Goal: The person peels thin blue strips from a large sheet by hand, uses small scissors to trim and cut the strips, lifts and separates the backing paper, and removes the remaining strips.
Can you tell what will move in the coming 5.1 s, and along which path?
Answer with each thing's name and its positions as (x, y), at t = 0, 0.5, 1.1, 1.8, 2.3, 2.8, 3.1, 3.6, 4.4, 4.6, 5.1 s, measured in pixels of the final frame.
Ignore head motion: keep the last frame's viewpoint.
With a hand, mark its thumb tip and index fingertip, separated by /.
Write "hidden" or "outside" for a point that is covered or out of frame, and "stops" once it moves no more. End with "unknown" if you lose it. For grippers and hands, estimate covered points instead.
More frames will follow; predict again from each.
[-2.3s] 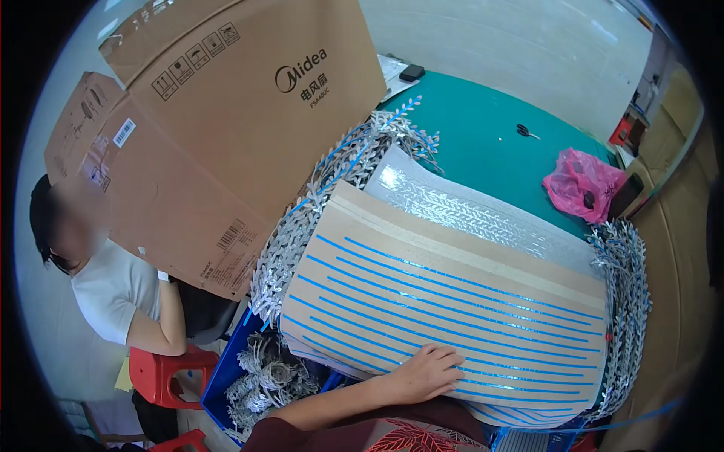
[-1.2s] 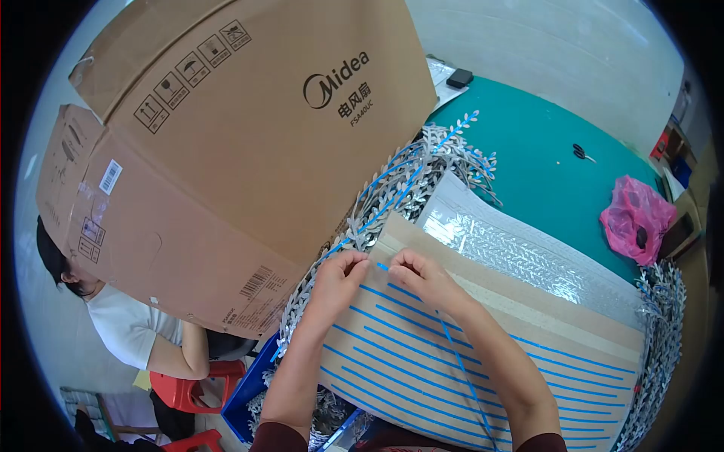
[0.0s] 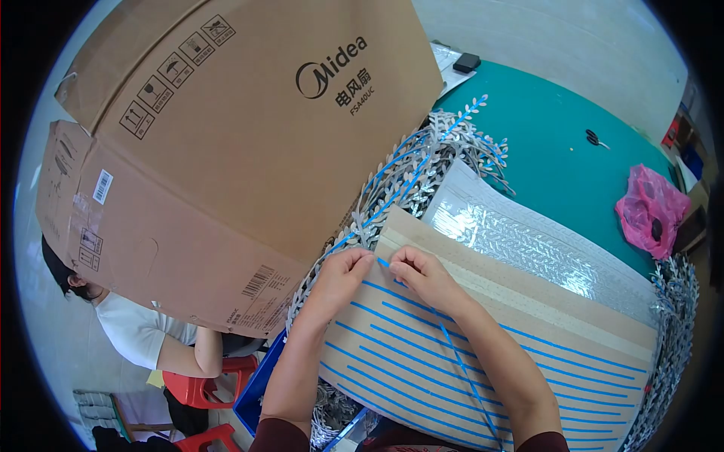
long thin blue strip: (449, 341) (448, 342) (448, 343) (465, 394) (465, 417) (474, 430) outside (513, 389) (381, 284) (388, 283) (393, 289)
tangled bundle of blue strips: hidden hidden hidden hidden hidden outside hidden (635, 443) (638, 433) stops
left hand: (372, 258)/(375, 261) (372, 258)/(375, 261) (376, 258)/(377, 264) (375, 257)/(372, 257) (354, 242)/(351, 242) (345, 235)/(342, 240) (342, 234)/(340, 238) (354, 262)/(351, 264) (356, 267)/(357, 274) stops
right hand: (391, 265)/(391, 270) (390, 265)/(391, 270) (389, 266)/(391, 272) (407, 337)/(409, 313) outside outside unknown

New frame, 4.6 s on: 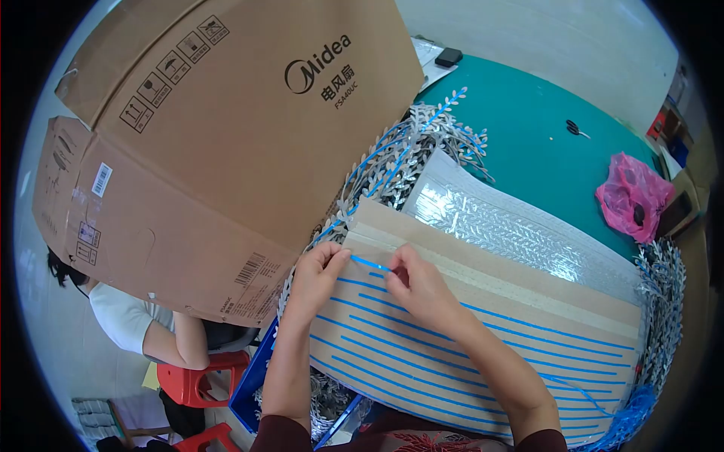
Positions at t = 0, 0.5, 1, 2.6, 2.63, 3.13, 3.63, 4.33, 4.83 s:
long thin blue strip: (373, 266) (378, 271) (381, 262) (387, 266) stops
left hand: (346, 252)/(345, 259) (341, 250)/(343, 257) (346, 247)/(340, 253) (348, 248)/(340, 251) (348, 248)/(340, 251) (349, 248)/(341, 252) (349, 248)/(340, 252) (349, 248)/(341, 250) (375, 288)/(367, 260)
right hand: (384, 277)/(388, 276) (396, 273)/(398, 282) (403, 268)/(411, 273) (412, 270)/(421, 279) stops

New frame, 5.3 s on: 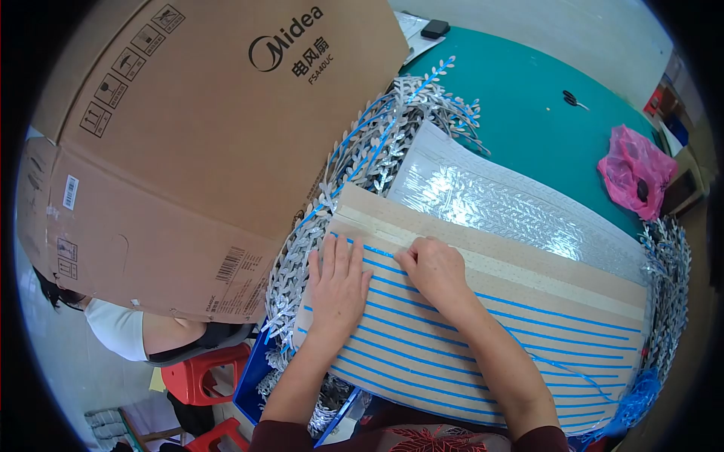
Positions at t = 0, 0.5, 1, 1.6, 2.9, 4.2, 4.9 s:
left hand: (369, 274)/(359, 242) (386, 285)/(371, 248) (382, 289)/(363, 255) (381, 290)/(370, 259) (382, 289)/(369, 259) (378, 283)/(365, 244) (377, 281)/(371, 248)

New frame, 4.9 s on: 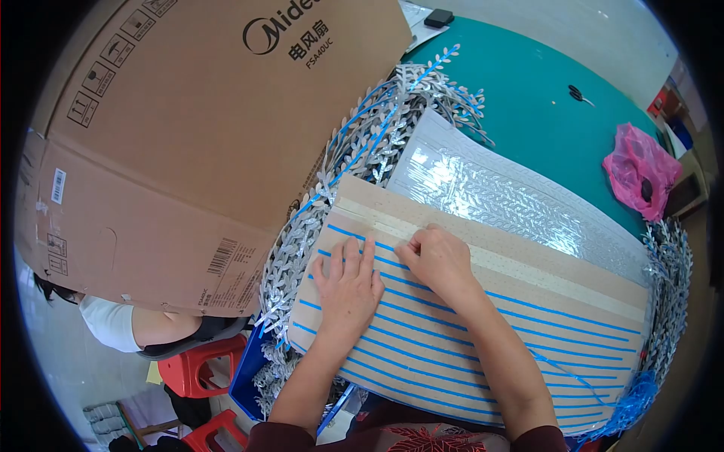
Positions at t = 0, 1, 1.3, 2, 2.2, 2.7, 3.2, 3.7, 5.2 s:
long thin blue strip: (385, 246) (387, 248) (392, 249) (414, 258) (424, 262) (444, 265) (472, 274) stops
left hand: (375, 275)/(369, 240) (385, 278)/(381, 246) (384, 277)/(380, 243) (385, 277)/(380, 245) (386, 277)/(380, 242) (397, 283)/(398, 249) (400, 280)/(403, 250) unknown
right hand: (402, 247)/(414, 257) (403, 247)/(414, 255) (406, 254)/(417, 258) (433, 263)/(433, 250) (447, 269)/(448, 265) (469, 272)/(475, 277) (496, 277)/(502, 285) stops

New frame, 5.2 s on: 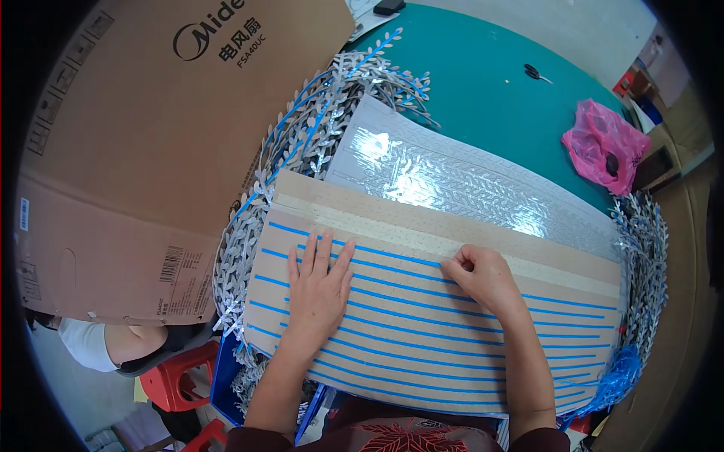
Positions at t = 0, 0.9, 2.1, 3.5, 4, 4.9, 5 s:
long thin blue strip: (421, 261) (422, 262) (469, 274) (511, 281) (511, 280) (492, 277) (490, 277)
left hand: (347, 273)/(349, 243) (347, 274)/(348, 243) (442, 302)/(447, 262) (448, 298)/(455, 265) unknown
right hand: (449, 264)/(457, 273) (448, 265)/(456, 271) (492, 282)/(500, 288) (546, 286)/(550, 294) stops

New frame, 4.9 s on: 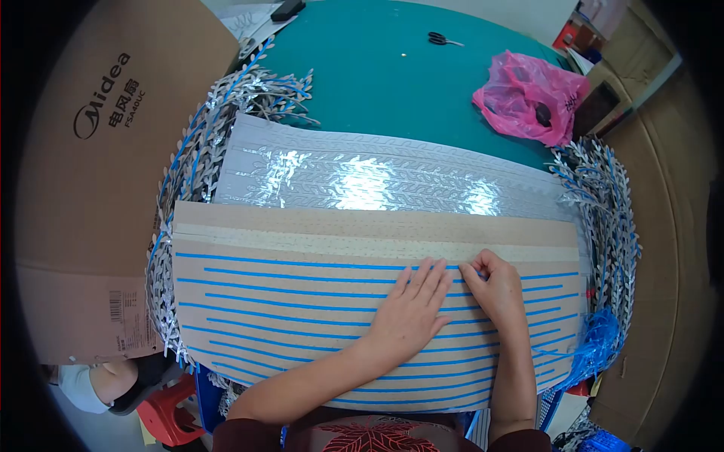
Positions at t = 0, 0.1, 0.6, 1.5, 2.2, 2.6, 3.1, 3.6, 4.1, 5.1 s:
long thin blue strip: (398, 268) (396, 268) (408, 267) (404, 268) (401, 281) (392, 263) (411, 267) (411, 268) (412, 268) (418, 267)
left hand: (447, 320)/(449, 274) (443, 319)/(447, 273) (383, 314)/(392, 271) (356, 328)/(355, 285) (363, 328)/(362, 289) (365, 327)/(364, 289) (365, 326)/(363, 290) (364, 327)/(362, 290) (365, 324)/(361, 290) (367, 321)/(360, 289)
right hand: (464, 266)/(475, 274) (464, 266)/(476, 274) (464, 267)/(477, 274) (466, 268)/(476, 274) (436, 298)/(452, 303) (460, 257)/(476, 266) (474, 266)/(482, 270) stops

